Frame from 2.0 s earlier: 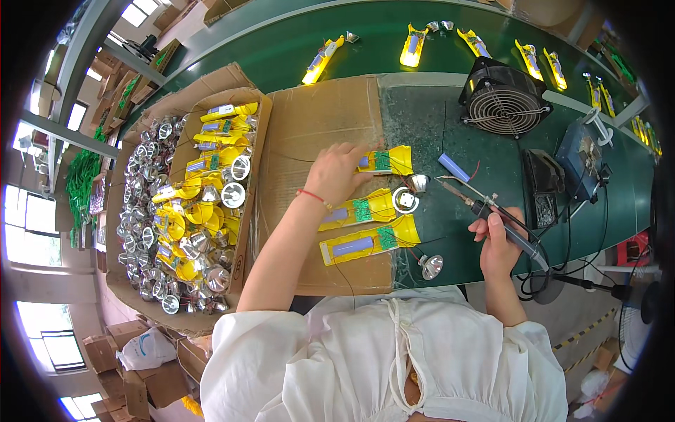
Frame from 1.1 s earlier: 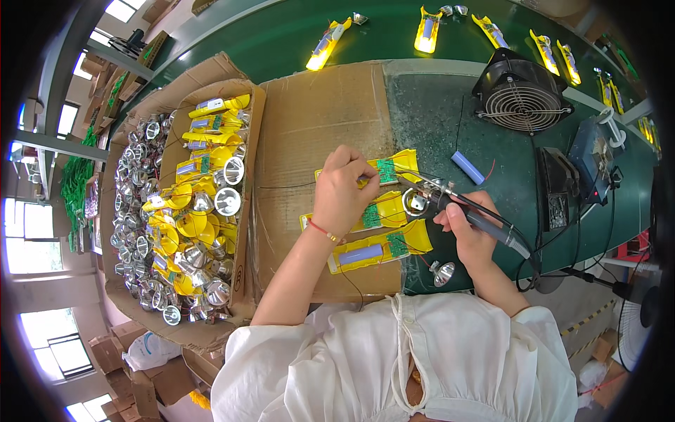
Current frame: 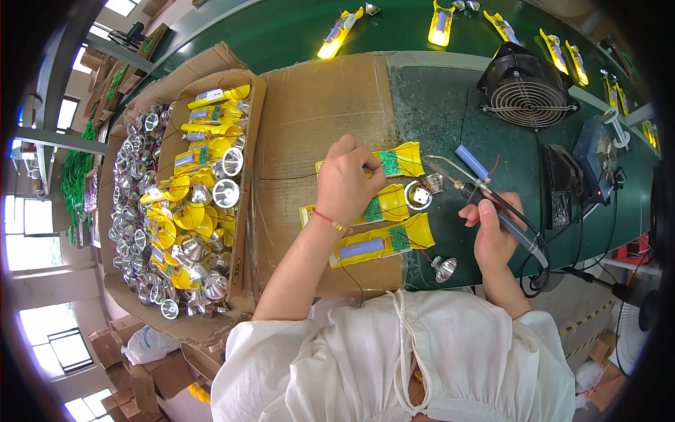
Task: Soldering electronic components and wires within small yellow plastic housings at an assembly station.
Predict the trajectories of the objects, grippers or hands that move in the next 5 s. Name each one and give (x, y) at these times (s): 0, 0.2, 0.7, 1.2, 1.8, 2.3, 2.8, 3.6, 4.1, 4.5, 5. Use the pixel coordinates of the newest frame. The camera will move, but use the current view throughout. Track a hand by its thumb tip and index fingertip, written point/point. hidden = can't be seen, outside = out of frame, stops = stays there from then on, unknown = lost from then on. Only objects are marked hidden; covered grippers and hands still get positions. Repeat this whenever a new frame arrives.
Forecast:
soldering iron: (496, 212) (498, 215) (488, 218) (479, 209) (470, 206) (492, 209) (506, 201) (500, 208) (478, 240) (460, 241) (451, 238)
yellow flashlight housing with battery and reflector: (380, 162) (378, 163) (370, 166) (376, 164) (374, 166) (377, 166) (348, 110) (301, 61) stops
yellow flashlight housing with battery and reflector: (370, 209) (370, 209) (370, 209) (370, 209) (370, 209) (370, 209) (370, 209) (370, 209) (356, 218) (361, 211) (363, 208)
left hand: (376, 169)/(371, 169) (375, 170)/(370, 168) (309, 174)/(308, 165) (375, 172)/(375, 168) (375, 176)/(375, 173) (373, 176)/(374, 171) (314, 140)/(311, 112) (319, 167)/(315, 160) (343, 229)/(349, 220) (367, 216)/(364, 215) (357, 211)/(355, 210)
right hand: (482, 199)/(486, 195) (488, 202)/(491, 198) (473, 207)/(476, 201) (459, 198)/(463, 193) (452, 194)/(456, 192) (475, 195)/(477, 191) (499, 188)/(498, 188) (496, 201)/(494, 198) (473, 234)/(475, 227) (448, 234)/(453, 228) (436, 231)/(441, 225)

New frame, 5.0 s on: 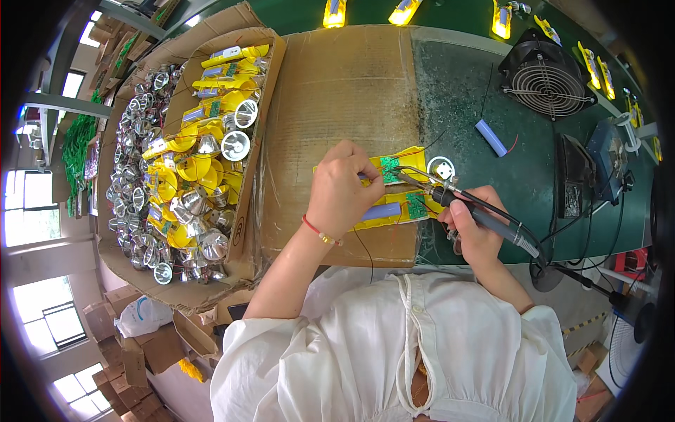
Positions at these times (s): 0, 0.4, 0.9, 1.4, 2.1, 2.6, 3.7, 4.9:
soldering iron: (469, 210) (470, 210) (491, 217) (499, 217) (480, 218) (477, 210) (496, 205) (520, 190)
yellow flashlight housing with battery and reflector: (382, 169) (380, 170) (379, 169) (369, 169) (377, 169) (378, 170) (378, 169) (325, 15)
left hand: (373, 175)/(371, 173) (374, 178)/(372, 177) (374, 176)/(371, 175) (284, 214)/(283, 188) (372, 177)/(371, 168) (376, 182)/(376, 177) (375, 181)/(375, 175) (356, 53)/(336, 38)
right hand: (455, 200)/(460, 196) (457, 203)/(462, 200) (484, 206)/(486, 202) (492, 208)/(494, 204) (469, 210)/(474, 204) (463, 203)/(467, 198) (486, 193)/(487, 192) (513, 178)/(511, 178)

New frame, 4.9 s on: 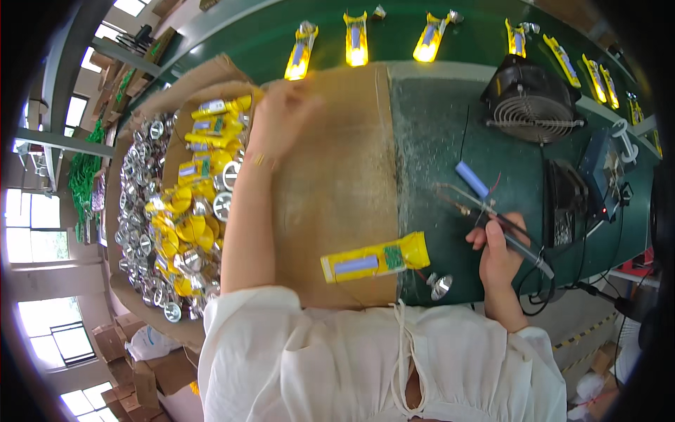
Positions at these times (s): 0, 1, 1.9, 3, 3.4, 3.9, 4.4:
soldering iron: (500, 230) (463, 278) (460, 267) (474, 268) (481, 268) (477, 269) (467, 268)
yellow flashlight housing with battery and reflector: (374, 260) (366, 236) (368, 231) (369, 232) (359, 239) stops
left hand: (324, 103)/(305, 85) (367, 254)/(366, 248) (367, 238)/(363, 235) (367, 235)/(363, 236) (323, 276)/(337, 262) (340, 297)/(352, 288) (360, 257)/(362, 249)
right hand: (492, 219)/(492, 217) (452, 270)/(456, 264) (444, 259)/(449, 253) (463, 259)/(465, 252) (471, 259)/(474, 254) (466, 260)/(469, 254) (456, 261)/(461, 254)

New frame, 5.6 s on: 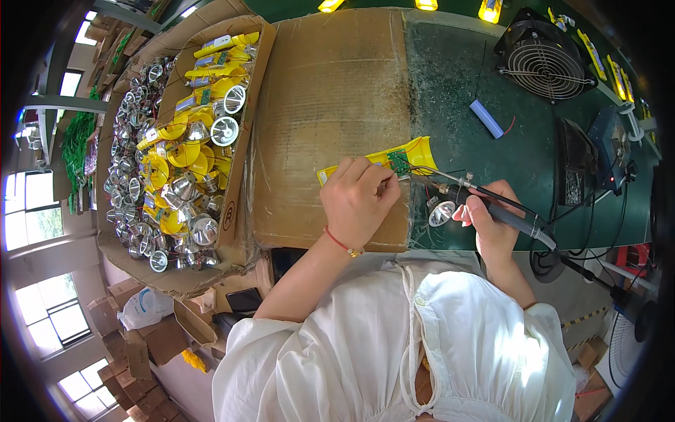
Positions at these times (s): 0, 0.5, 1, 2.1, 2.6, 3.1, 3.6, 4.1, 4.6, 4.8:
soldering iron: (487, 207) (487, 206) (497, 205) (508, 216) (565, 265) (525, 217) (520, 202) stops
yellow flashlight housing with battery and reflector: (383, 164) (382, 163) (383, 162) (382, 160) (373, 164) outside outside outside stops
left hand: (388, 175)/(386, 180) (387, 174)/(386, 176) (387, 174)/(386, 175) (380, 174)/(379, 175) (345, 189)/(353, 155) (332, 14)/outside outside (346, 180)/(377, 129) unknown
right hand: (469, 196)/(475, 194) (467, 197)/(474, 193) (483, 193)/(488, 190) (501, 204)/(504, 202) (566, 245)/(572, 244) (520, 205)/(522, 205) (516, 197)/(517, 194) (519, 188)/(514, 184) (515, 191)/(513, 188) (513, 190)/(510, 188)

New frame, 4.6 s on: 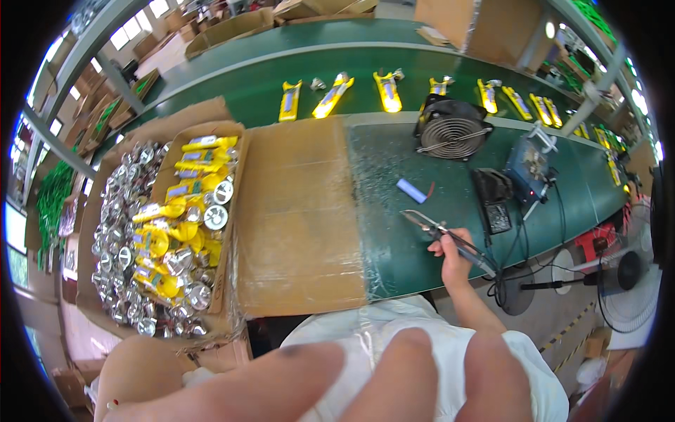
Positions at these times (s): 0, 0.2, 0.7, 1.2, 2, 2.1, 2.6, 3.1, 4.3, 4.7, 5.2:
soldering iron: (454, 241) (452, 241) (454, 234) (457, 233) (440, 224) (444, 223) (444, 231) (458, 235) (461, 236) (461, 218) (465, 239)
yellow flashlight housing with battery and reflector: (160, 211) (160, 211) (160, 211) (160, 211) (160, 211) (160, 211) (160, 211) (160, 211) (244, 213) (319, 216) (328, 224)
yellow flashlight housing with battery and reflector: hidden hidden hidden hidden hidden hidden hidden hidden (312, 215) (341, 244) (341, 244)
left hand: (561, 309)/(577, 285) (534, 407)/(564, 380) unknown
right hand: (447, 234)/(446, 233) (445, 233)/(443, 233) (445, 225)/(444, 227) (441, 220)/(441, 224) (431, 216)/(430, 220) (435, 216)/(433, 221) (433, 223)/(431, 225) (456, 229)/(453, 229) (460, 232)/(456, 229) (471, 220)/(463, 217) (466, 232)/(461, 230)

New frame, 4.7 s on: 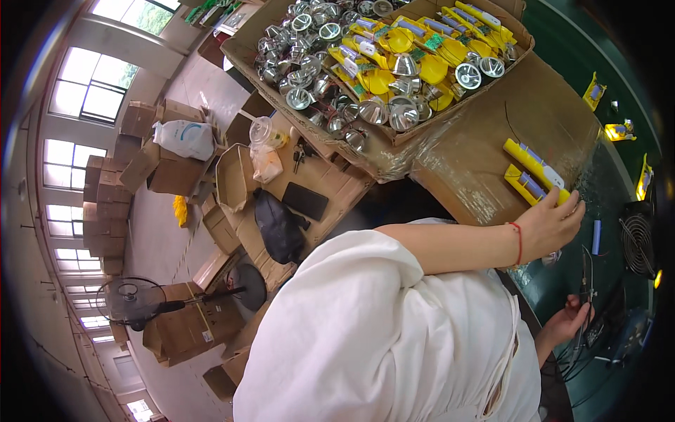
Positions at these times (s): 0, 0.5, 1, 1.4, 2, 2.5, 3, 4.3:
soldering iron: (584, 295) (576, 312) (576, 291) (570, 277) (567, 270) (573, 279) (575, 282) (572, 270)
yellow flashlight housing with battery and reflector: (538, 171) (534, 184) (548, 190) (548, 192) (544, 192) (544, 193) (538, 187) (542, 192)
left hand: (558, 238)/(575, 216) (525, 170)/(533, 150) (542, 185)/(551, 181) (547, 196)/(552, 193) (542, 195)/(543, 193) (543, 193)/(543, 193) (509, 136)/(501, 133) (542, 199)/(544, 198)
right hand: (586, 305)/(585, 296) (582, 309)/(580, 303) (577, 283)/(580, 280) (567, 260)/(570, 262) (565, 253)/(567, 256) (574, 266)/(574, 269) (576, 270)/(576, 270) (571, 257)/(572, 259)

